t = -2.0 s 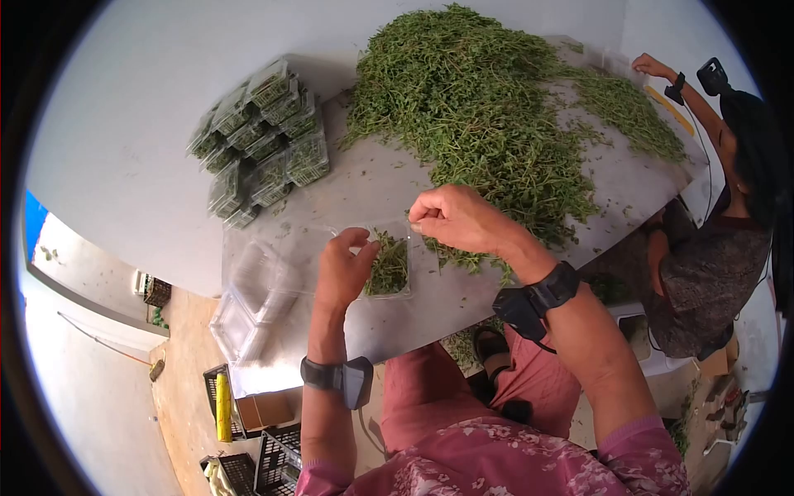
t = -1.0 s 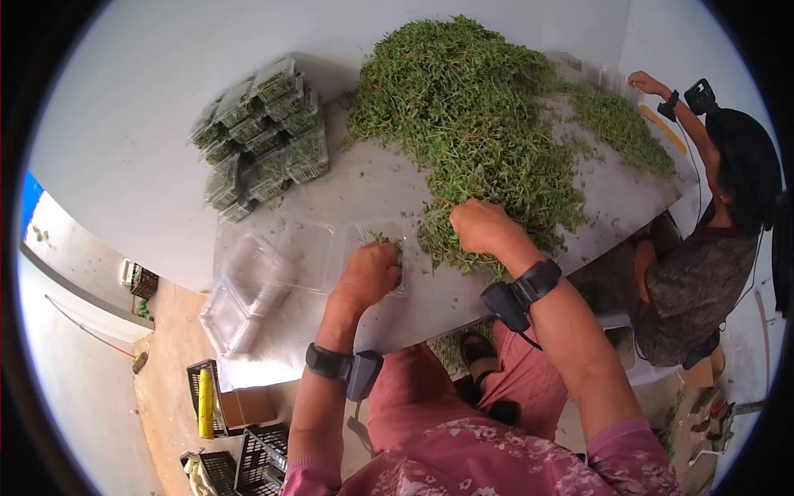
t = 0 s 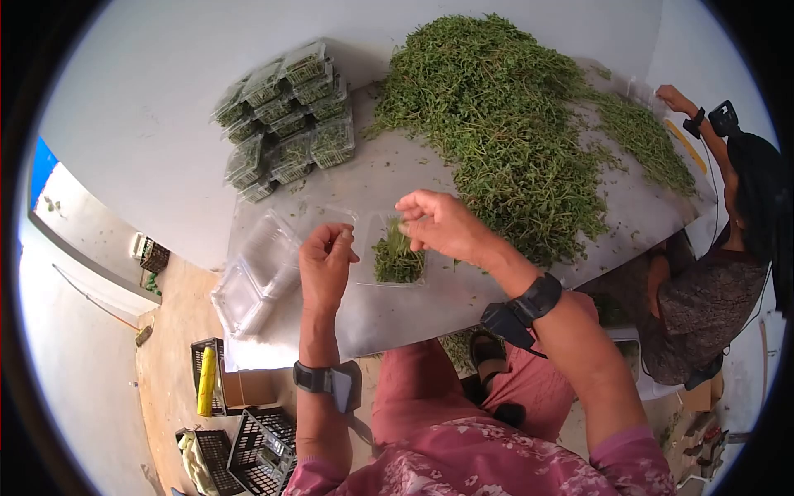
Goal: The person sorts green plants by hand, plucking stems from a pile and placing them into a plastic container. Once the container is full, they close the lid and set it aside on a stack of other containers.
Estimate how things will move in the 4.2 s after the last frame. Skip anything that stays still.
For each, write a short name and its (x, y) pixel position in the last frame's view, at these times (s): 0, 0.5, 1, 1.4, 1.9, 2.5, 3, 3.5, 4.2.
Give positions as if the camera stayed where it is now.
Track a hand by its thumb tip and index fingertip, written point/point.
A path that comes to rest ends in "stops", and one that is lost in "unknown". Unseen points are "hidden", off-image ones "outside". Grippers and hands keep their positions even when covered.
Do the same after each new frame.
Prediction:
small green sprig: hidden hidden hidden (458, 217) (443, 189) hidden hidden hidden hidden
left hand: (348, 231)/(352, 229) (386, 250)/(379, 246) (398, 265)/(393, 262) (401, 265)/(392, 259) (366, 244)/(359, 234) (395, 246)/(394, 235) (392, 252)/(397, 249) (401, 239)/(406, 238) (376, 220)/(378, 215)
right hand: (404, 222)/(400, 211) (456, 205)/(460, 207) (453, 243)/(470, 232) (464, 226)/(466, 211) (436, 194)/(438, 193) (455, 190)/(457, 193) (467, 212)/(460, 205) (461, 194)/(457, 191) (445, 185)/(441, 175)

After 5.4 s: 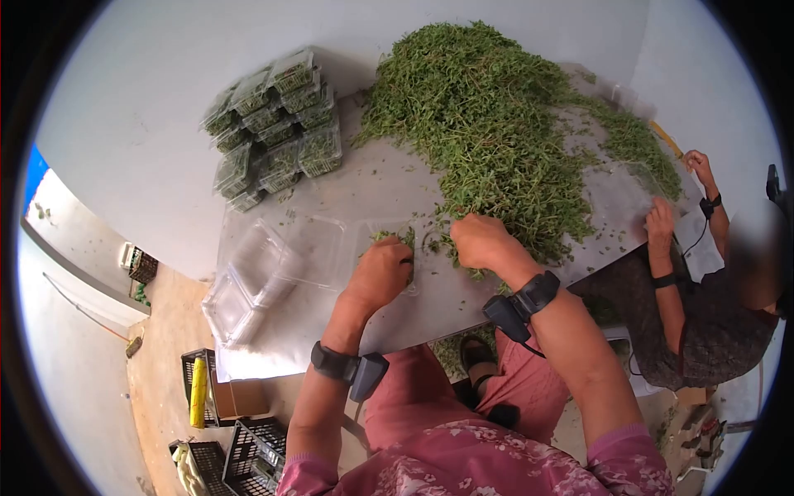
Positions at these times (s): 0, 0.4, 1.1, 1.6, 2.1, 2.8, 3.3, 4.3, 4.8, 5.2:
left hand: (406, 265)/(407, 260) (393, 254)/(394, 246) (351, 270)/(341, 252) (346, 275)/(336, 259) (414, 296)/(389, 286) (411, 300)/(386, 297) (410, 300)/(386, 297) (411, 299)/(386, 297) (409, 301)/(385, 298) (366, 281)/(356, 276)
right hand: (471, 250)/(469, 247) (462, 235)/(461, 232) (453, 209)/(457, 215) (404, 227)/(405, 223) (475, 254)/(481, 244) (490, 237)/(493, 230) (528, 251)/(544, 248) (506, 265)/(510, 259) (449, 234)/(453, 233) (377, 249)/(380, 236)

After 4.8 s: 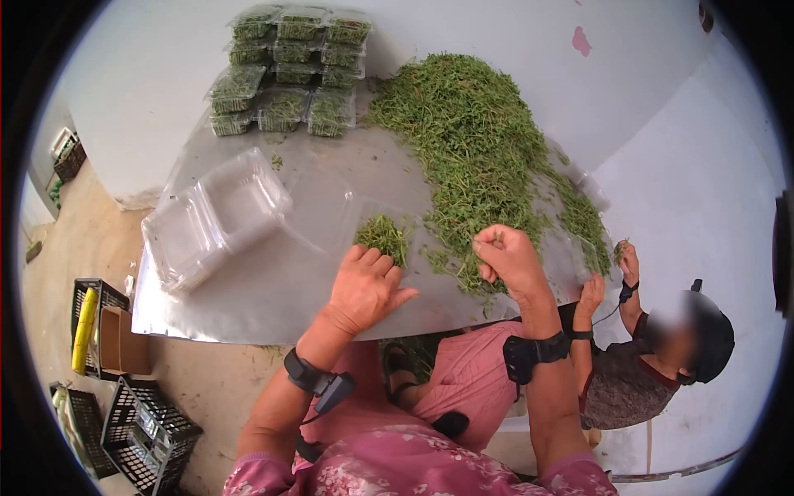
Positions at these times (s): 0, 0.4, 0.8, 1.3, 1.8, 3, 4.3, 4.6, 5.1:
bunch of leafy green stems: hidden hidden hidden hidden hidden (501, 214) (456, 211) (431, 217) (425, 213)
left hand: (413, 293)/(388, 283) (388, 261)/(385, 252) (382, 258)/(378, 239) (420, 288)/(393, 256) (365, 244)/(368, 223) (427, 289)/(411, 265) (447, 226)/(422, 207) (438, 239)/(428, 233) (392, 234)/(392, 242)
right hand: (476, 243)/(476, 244) (408, 233)/(408, 222) (421, 233)/(416, 223) (432, 251)/(432, 243) (444, 251)/(439, 243) (502, 213)/(508, 216) (471, 215)/(469, 213) (443, 216)/(437, 216) (439, 217)/(435, 217)

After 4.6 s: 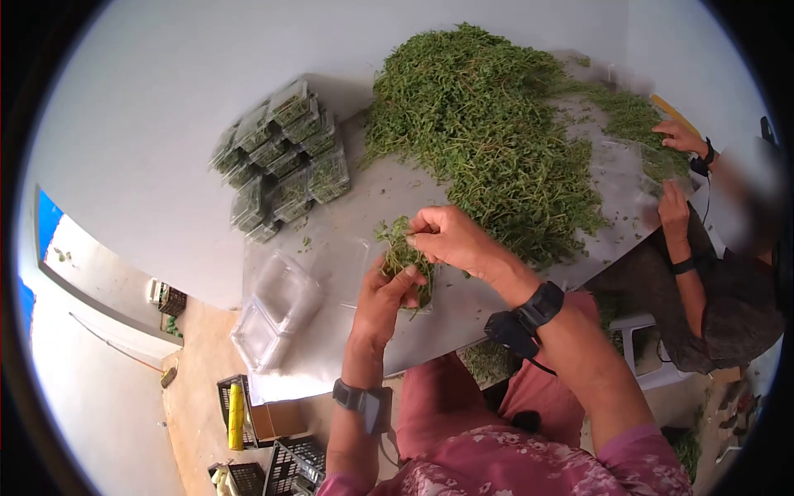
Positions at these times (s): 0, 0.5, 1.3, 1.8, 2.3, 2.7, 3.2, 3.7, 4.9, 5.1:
bunch of leafy green stems: (399, 244) (403, 239) (419, 226) (430, 213) (420, 226) (417, 235) (414, 238) (399, 257) hidden hidden
left hand: (412, 263)/(413, 256) (373, 278)/(383, 281) (396, 284)/(387, 284) (408, 278)/(411, 257) (408, 278)/(417, 266) (422, 300)/(413, 284) (422, 296)/(411, 286) (373, 274)/(368, 269) stops
right hand: (408, 239)/(408, 239) (418, 235)/(418, 235) (434, 221)/(434, 219) (446, 205)/(447, 203) (433, 221)/(437, 220) (431, 227)/(435, 226) (431, 236)/(431, 233) (411, 258)/(411, 260) (421, 240)/(420, 242) (424, 239)/(423, 238)

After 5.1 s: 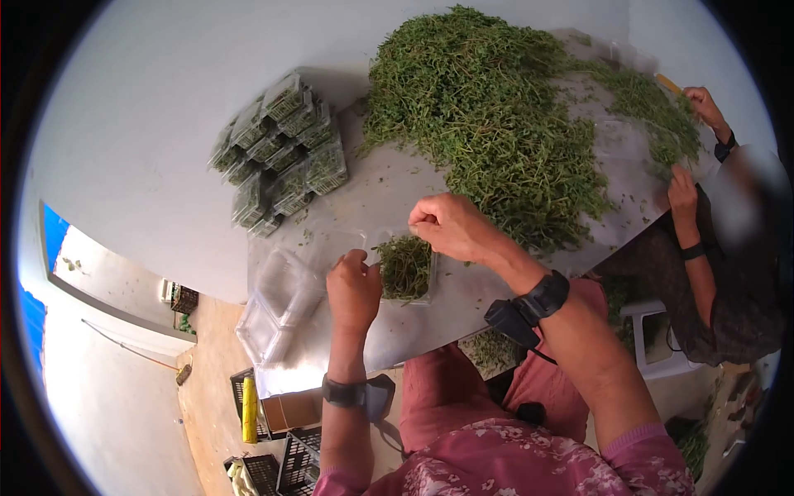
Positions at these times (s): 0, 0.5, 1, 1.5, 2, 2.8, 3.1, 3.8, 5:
leafy green stem: hidden hidden hidden hidden (505, 160) (482, 150) (471, 162) (429, 219) (387, 223)
left hand: (370, 267)/(367, 259) (393, 259)/(392, 254) (398, 269)/(403, 267) (392, 266)/(394, 267) (398, 257)/(400, 253) (438, 243)/(433, 226) (443, 238)/(434, 219) (414, 212)/(421, 210) (366, 224)/(364, 221)
right hand: (416, 228)/(416, 227) (425, 213)/(425, 212) (514, 152)/(515, 153) (511, 191)/(515, 185) (499, 166)/(507, 166) (475, 157)/(485, 167) (468, 169)/(474, 173) (455, 207)/(444, 195) (493, 173)/(484, 158)

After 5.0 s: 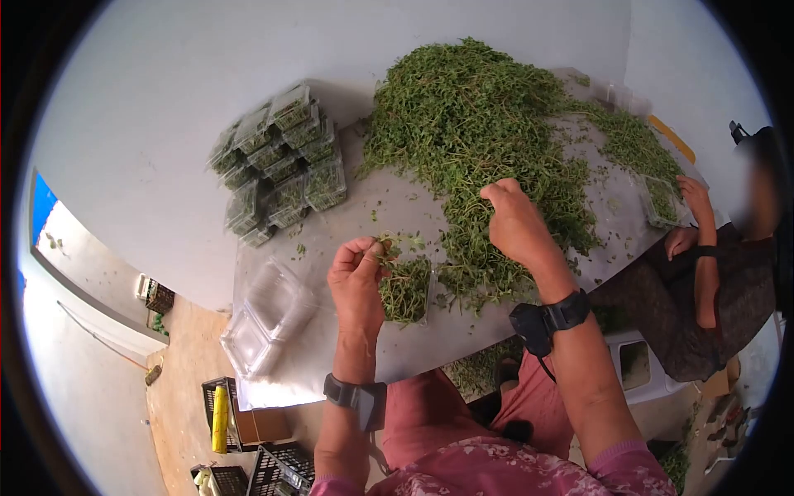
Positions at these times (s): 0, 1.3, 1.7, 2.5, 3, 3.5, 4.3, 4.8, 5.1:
leafy green stem: (395, 247) (407, 276) hidden hidden hidden hidden hidden hidden hidden
small bunch of green stems: hidden hidden (464, 245) (467, 210) (444, 228) (460, 199) (425, 237) stops
left hand: (374, 245)/(373, 243) (399, 295)/(398, 292) (397, 295)/(401, 294) (418, 270)/(412, 252) (456, 264)/(456, 251) (427, 268)/(435, 274) (391, 273)/(393, 279) (402, 291)/(402, 281) (402, 299)/(403, 290)
right hand: (496, 208)/(489, 193) (471, 223)/(474, 219) (474, 250)/(465, 239) (467, 218)/(463, 213) (442, 228)/(438, 228) (458, 199)/(458, 208) (425, 242)/(421, 241) stops

